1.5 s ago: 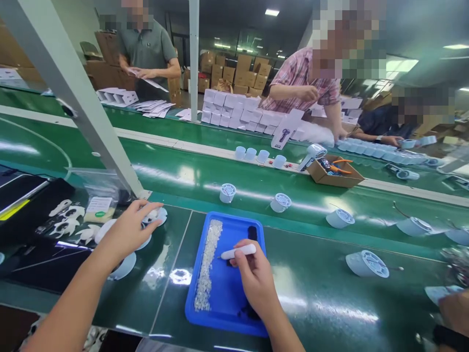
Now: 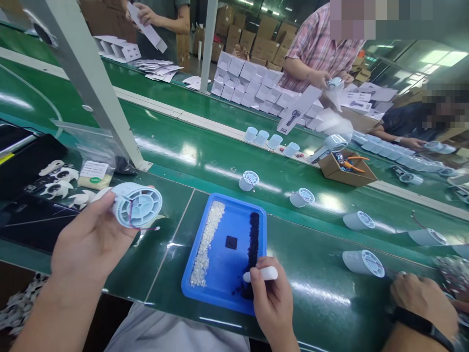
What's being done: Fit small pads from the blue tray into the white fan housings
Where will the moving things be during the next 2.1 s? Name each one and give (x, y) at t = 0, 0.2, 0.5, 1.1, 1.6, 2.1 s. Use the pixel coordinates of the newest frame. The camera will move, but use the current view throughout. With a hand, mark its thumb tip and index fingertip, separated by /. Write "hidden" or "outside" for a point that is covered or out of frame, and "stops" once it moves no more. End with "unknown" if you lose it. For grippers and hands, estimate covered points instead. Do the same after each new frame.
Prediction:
pale blue-white fan housing: (137, 205) (146, 209) (158, 213) (159, 214) (166, 220) (172, 227)
white pen-shaped pick tool: (261, 275) (258, 273) (262, 274) (259, 277) (250, 282) (252, 253)
left hand: (117, 189)/(124, 190) (131, 191)/(136, 196) (145, 200)/(143, 196) (152, 202)/(150, 200) (164, 210)/(166, 201) (175, 212)/(181, 207)
right hand: (255, 268)/(254, 273) (252, 270)/(251, 273) (257, 269)/(256, 271) (252, 272)/(251, 276) (242, 279)/(241, 279) (243, 250)/(241, 250)

